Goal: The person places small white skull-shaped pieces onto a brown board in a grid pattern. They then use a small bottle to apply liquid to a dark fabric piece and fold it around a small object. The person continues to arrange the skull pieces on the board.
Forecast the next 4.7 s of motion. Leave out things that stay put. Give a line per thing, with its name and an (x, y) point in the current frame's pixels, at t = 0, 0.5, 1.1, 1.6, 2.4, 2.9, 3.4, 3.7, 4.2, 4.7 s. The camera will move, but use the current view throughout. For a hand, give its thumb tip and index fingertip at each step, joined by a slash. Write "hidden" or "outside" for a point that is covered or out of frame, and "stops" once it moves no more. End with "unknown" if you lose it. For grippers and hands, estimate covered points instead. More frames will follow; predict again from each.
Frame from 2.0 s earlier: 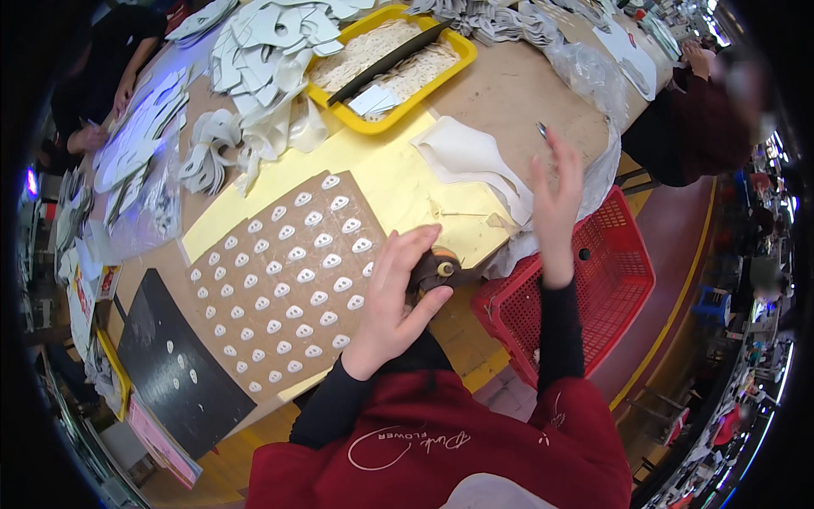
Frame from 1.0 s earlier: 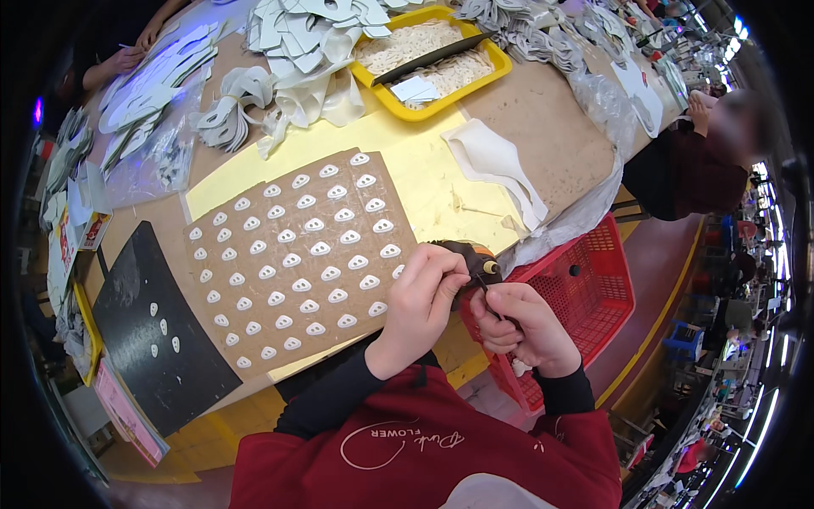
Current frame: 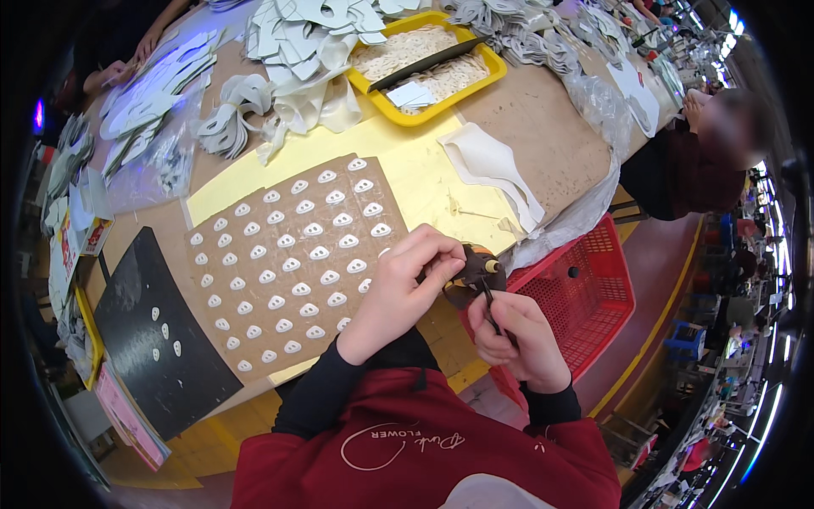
amber glue squeeze bottle: (476, 260) (467, 258) (463, 256) (467, 253) (484, 234) stops
dark brown fabric piece: (472, 276) (474, 274) (480, 279) (482, 276) (484, 250) (472, 219) (473, 222) (471, 221) (473, 220) (474, 234)
small metal snips: (491, 307) (491, 302) hidden hidden (533, 252) (535, 239) (501, 250) stops
left hand: (452, 263)/(455, 251) (453, 276)/(453, 274) (465, 283)/(465, 287) (466, 282)/(467, 284) (477, 245)/(477, 234) (479, 243)/(471, 234) (474, 254)/(468, 252) (472, 254)/(465, 253) (478, 267)/(469, 262) (468, 241)/(464, 233)
right hand: (494, 297)/(477, 323) (491, 284)/(475, 310) (495, 281)/(492, 307) (494, 280)/(492, 306) (494, 244)/(500, 235) (512, 239)/(508, 232) (498, 255)/(489, 276) (500, 254)/(490, 279) (493, 240)/(492, 271) (497, 255)/(482, 277)

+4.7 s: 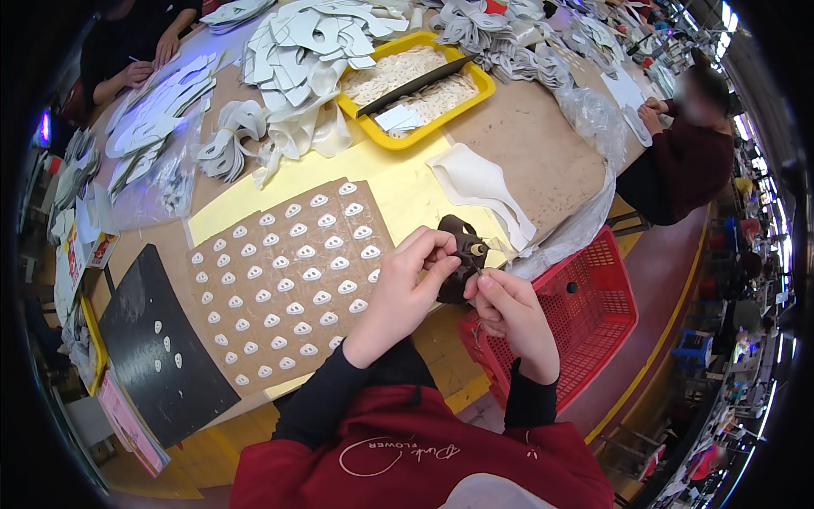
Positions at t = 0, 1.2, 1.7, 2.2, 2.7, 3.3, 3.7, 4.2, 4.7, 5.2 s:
amber glue squeeze bottle: (469, 248) (474, 243) (476, 248) (478, 248) (478, 254) (478, 256) (474, 248) (450, 329) (473, 241) (461, 214)
dark brown fabric piece: (459, 255) (463, 252) (464, 258) (468, 244) (471, 251) (598, 180) (559, 170) (553, 165) stops
small metal snips: (482, 272) hidden (501, 276) (512, 283) (523, 290) (642, 172) (576, 169) (570, 171) stops
brown board with white skull-shaped pieces: (291, 282) (291, 282) (291, 282) (291, 282) (291, 282) (291, 282) (291, 282) (291, 282) (306, 270) (291, 265)
left hand: (453, 262)/(449, 254) (466, 276)/(460, 270) (463, 250)/(459, 237) (469, 271)/(466, 265) (486, 256)/(480, 246) (483, 276)/(482, 225) (481, 266)/(484, 238) (412, 281)/(431, 258) (230, 312)/(203, 293) (181, 294)/(199, 270)
right hand: (482, 275)/(468, 297) (488, 267)/(488, 297) (500, 282)/(493, 307) (487, 268)/(486, 297) (492, 285)/(513, 249) (625, 168)/(623, 157) (571, 172)/(586, 160) (422, 350)/(435, 282) (462, 216)/(450, 209) (456, 199)/(442, 186)

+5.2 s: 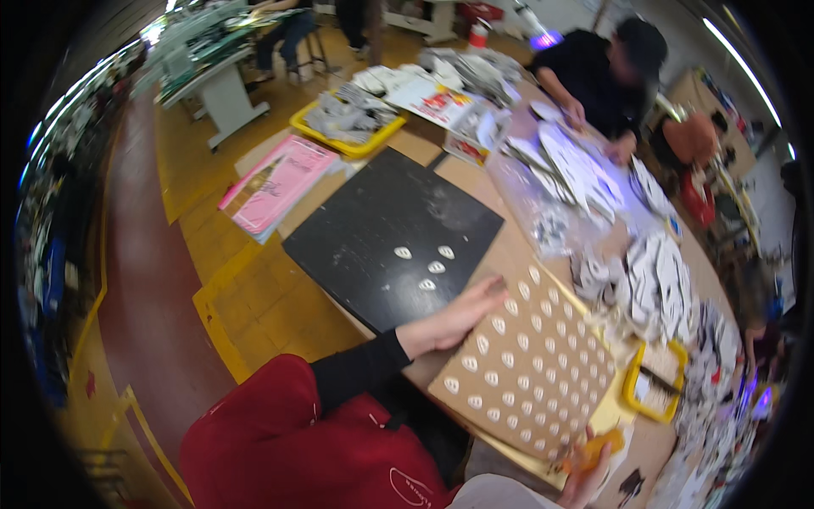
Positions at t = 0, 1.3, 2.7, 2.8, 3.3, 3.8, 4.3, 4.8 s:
amber glue squeeze bottle: (594, 452) (621, 453) (612, 462) (611, 465) (588, 467) (587, 484) (588, 472) (589, 470)
brown board with white skull-shaped pieces: (534, 365) (504, 344) (505, 346) (505, 347) (509, 342) (497, 343) stops
left hand: (503, 286)/(511, 289) (458, 263)/(471, 272) (457, 264)/(469, 271) (457, 262)/(470, 270) (466, 266)/(479, 278) (434, 270)/(453, 276) stops
right hand: (607, 444)/(604, 430) (620, 450)/(643, 445) (616, 457)/(642, 459) (611, 456)/(640, 456) (572, 463)/(602, 455) (603, 497)/(611, 482) (601, 476)/(606, 464) (594, 462)/(610, 460)

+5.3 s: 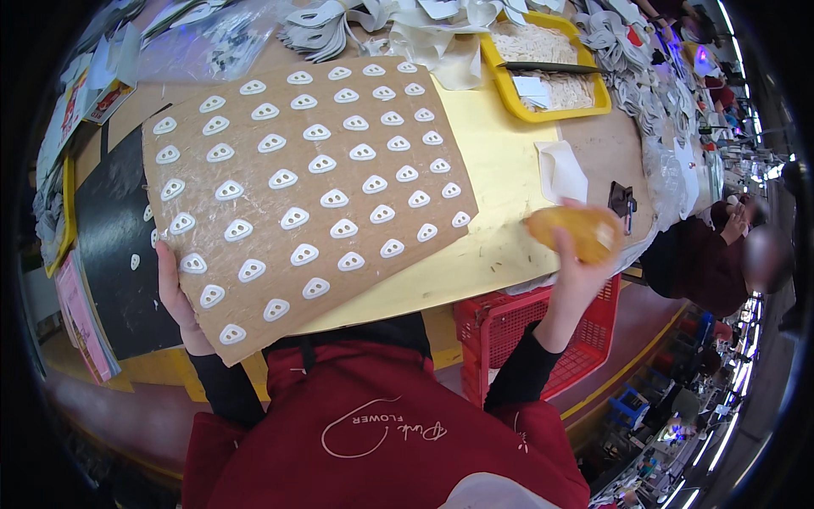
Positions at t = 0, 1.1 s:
amber glue squeeze bottle: (575, 233) (584, 218)
right hand: (553, 224)/(599, 202) (586, 195)/(593, 191)

